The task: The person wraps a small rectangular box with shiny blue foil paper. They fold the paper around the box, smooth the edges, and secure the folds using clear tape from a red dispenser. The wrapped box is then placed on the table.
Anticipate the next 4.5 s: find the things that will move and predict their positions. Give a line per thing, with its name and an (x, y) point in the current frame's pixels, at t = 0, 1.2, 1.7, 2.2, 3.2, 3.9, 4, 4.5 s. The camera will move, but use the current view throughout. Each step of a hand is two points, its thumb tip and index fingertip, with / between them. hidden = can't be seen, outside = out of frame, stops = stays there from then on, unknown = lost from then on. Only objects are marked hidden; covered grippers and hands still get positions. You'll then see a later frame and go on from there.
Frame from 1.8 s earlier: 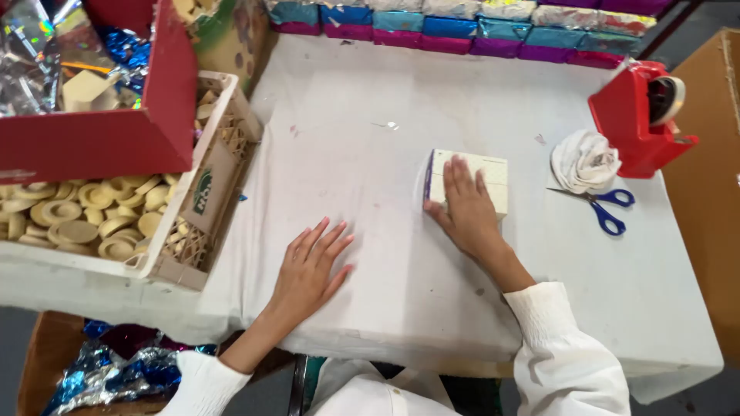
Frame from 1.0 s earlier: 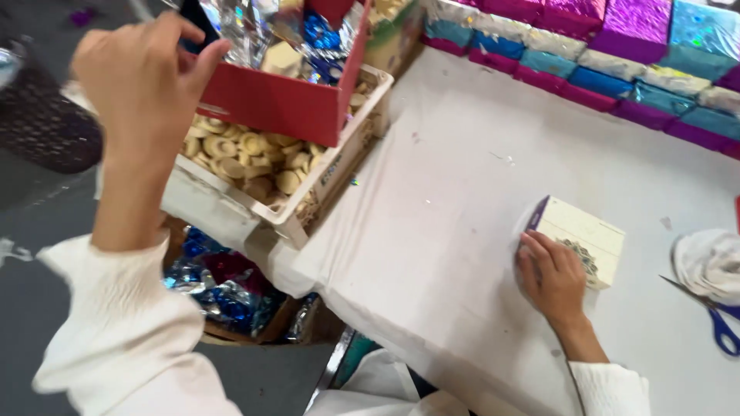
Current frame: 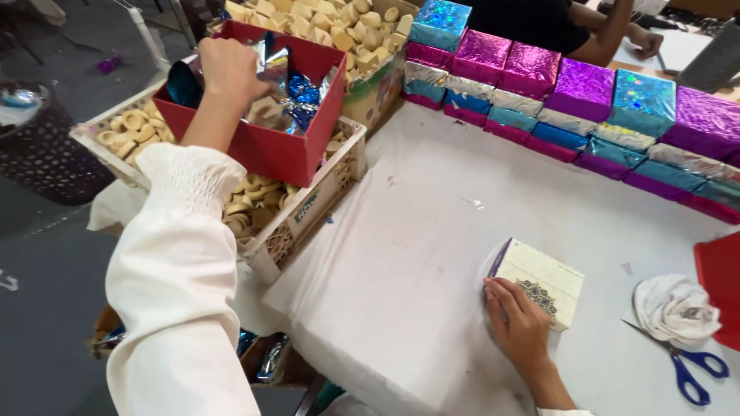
blue and silver holographic foil sheet: (220, 75) hidden hidden hidden (533, 171) (623, 162) (609, 173) (553, 204)
right hand: (492, 293)/(490, 281) (489, 295)/(487, 283) (489, 297)/(488, 284) (493, 292)/(492, 280) (575, 253)/(657, 240) (626, 236)/(631, 231) (626, 243)/(628, 236) (578, 279)/(585, 263)

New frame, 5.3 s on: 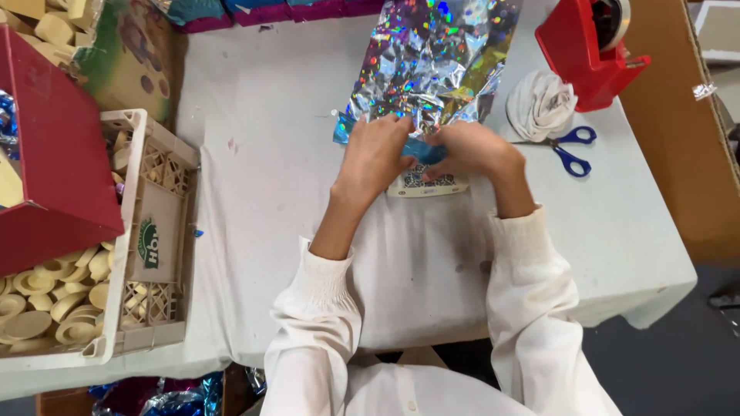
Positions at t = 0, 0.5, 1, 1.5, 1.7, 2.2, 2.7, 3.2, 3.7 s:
small cream patterned box: (427, 177) (427, 177) (427, 177) (427, 177) (427, 177) (427, 148) (432, 147) (468, 92) (397, 127)
blue and silver holographic foil sheet: (430, 69) (412, 106) (417, 126) (386, 109) (370, 115) (337, 99) (338, 101) (367, 103) (356, 104)
left hand: (413, 160)/(409, 135) outside outside (412, 287)/(416, 253) (426, 185)/(414, 144) (409, 173)/(401, 157) (410, 175)/(394, 147) (433, 210)/(425, 174) (436, 230)/(439, 184)
right hand: (426, 183)/(429, 157) (416, 203)/(425, 171) (423, 187)/(429, 151) (416, 189)/(419, 152) (423, 187)/(421, 152) (450, 143)/(459, 137) (462, 148)/(484, 119) (520, 115)/(549, 84) (452, 137)/(477, 103)

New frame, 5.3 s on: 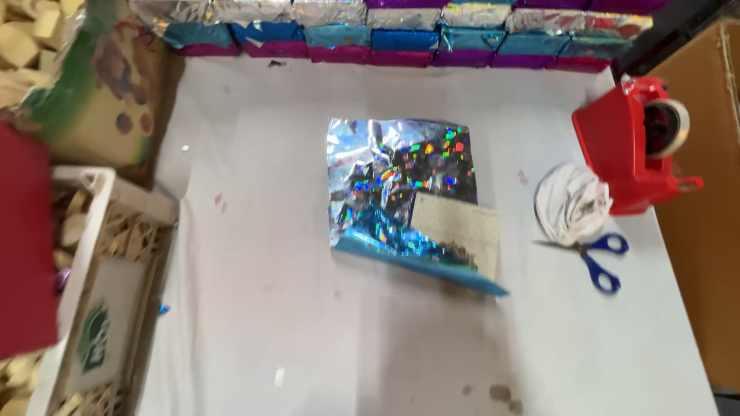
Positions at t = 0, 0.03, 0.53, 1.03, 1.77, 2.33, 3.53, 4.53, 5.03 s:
small cream patterned box: (456, 235) (456, 235) (456, 235) (456, 235) (456, 235) (456, 235) (434, 221) (427, 204) (435, 212)
blue and silver holographic foil sheet: (402, 196) (402, 196) (402, 196) (402, 196) (402, 196) (402, 196) (402, 196) (393, 211) (400, 223)

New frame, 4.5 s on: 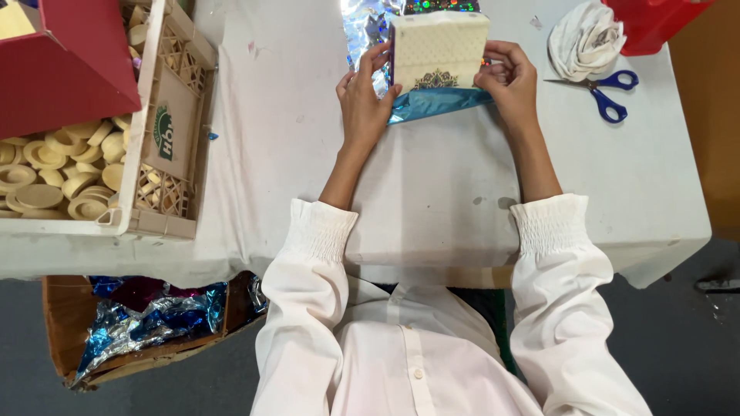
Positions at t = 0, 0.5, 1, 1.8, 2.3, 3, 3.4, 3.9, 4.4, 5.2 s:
small cream patterned box: (438, 53) (445, 58) (440, 59) (437, 67) (439, 66) (423, 52) (420, 47) (424, 48) (427, 41) (428, 42)
blue and silver holographic foil sheet: (405, 46) (412, 33) (412, 33) (412, 33) (412, 33) (412, 33) (412, 33) (412, 33) (412, 33) (417, 41)
left hand: (400, 86)/(383, 46) (394, 89)/(392, 48) (392, 80)/(387, 41) (386, 86)/(388, 49) (412, 81)/(393, 42) (396, 92)/(383, 41) (392, 82)/(359, 41) (396, 86)/(380, 59) (406, 89)/(383, 53) (396, 100)/(386, 93)
right hand: (477, 76)/(482, 48) (477, 78)/(488, 41) (476, 83)/(484, 34) (495, 52)/(476, 43) (489, 55)/(480, 41) (464, 78)/(472, 46) (457, 94)/(465, 51) (464, 86)/(471, 61) (457, 91)/(471, 52) (465, 102)/(473, 90)

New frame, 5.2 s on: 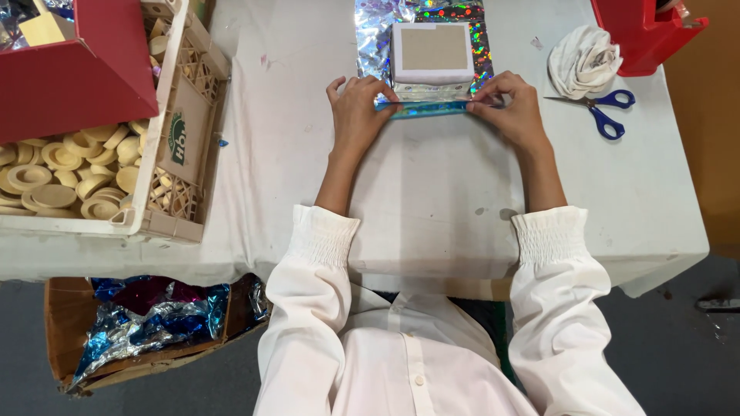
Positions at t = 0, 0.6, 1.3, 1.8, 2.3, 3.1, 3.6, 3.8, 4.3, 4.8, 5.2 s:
small cream patterned box: (432, 54) (423, 56) (431, 84) (425, 80) (425, 74) (423, 71) stops
blue and silver holographic foil sheet: (423, 52) (413, 50) (421, 57) (415, 59) (411, 56) stops
left hand: (401, 109)/(391, 102) (405, 91)/(374, 50) (390, 87)/(388, 87) (393, 92)/(379, 70) (400, 94)/(378, 61) (393, 109)/(385, 91) (397, 94)/(388, 79) (398, 100)/(392, 91) (394, 100)/(384, 101) (394, 82)/(387, 84) (373, 81)/(362, 73)
right hand: (467, 113)/(475, 101) (455, 92)/(488, 45) (483, 83)/(481, 74) (468, 91)/(472, 68) (472, 89)/(474, 65) (474, 101)/(489, 54) (469, 84)/(477, 60) (474, 85)/(477, 62) (478, 98)/(477, 86) (484, 109)/(474, 86) (480, 91)/(477, 61)

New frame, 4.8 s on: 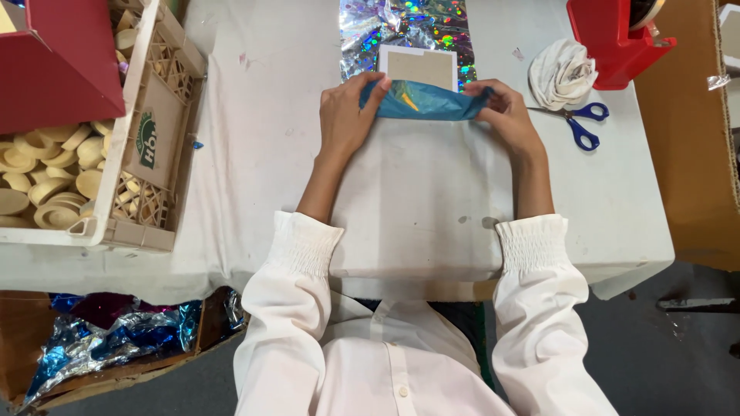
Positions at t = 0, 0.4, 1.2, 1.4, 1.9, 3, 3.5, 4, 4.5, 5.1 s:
small cream patterned box: (419, 72) (419, 72) (419, 103) (415, 96) (417, 79) (425, 74) stops
blue and silver holographic foil sheet: (408, 58) (407, 58) (418, 72) (413, 73) (412, 77) (415, 77) (424, 73) (419, 85) (417, 89) (420, 81)
left hand: (390, 87)/(382, 88) (367, 84)/(355, 75) (383, 98)/(370, 83) (382, 98)/(366, 74) (376, 96)/(362, 77) (411, 119)/(406, 100) (423, 78)/(421, 65) (409, 32)/(411, 20) (406, 48)/(401, 41) (403, 46)/(407, 33)
right hand: (477, 116)/(467, 92) (473, 98)/(471, 68) (467, 118)/(465, 107) (467, 119)/(460, 105) (473, 93)/(463, 98) (429, 120)/(435, 101) (429, 125)/(434, 101) (426, 134)/(431, 103) stops

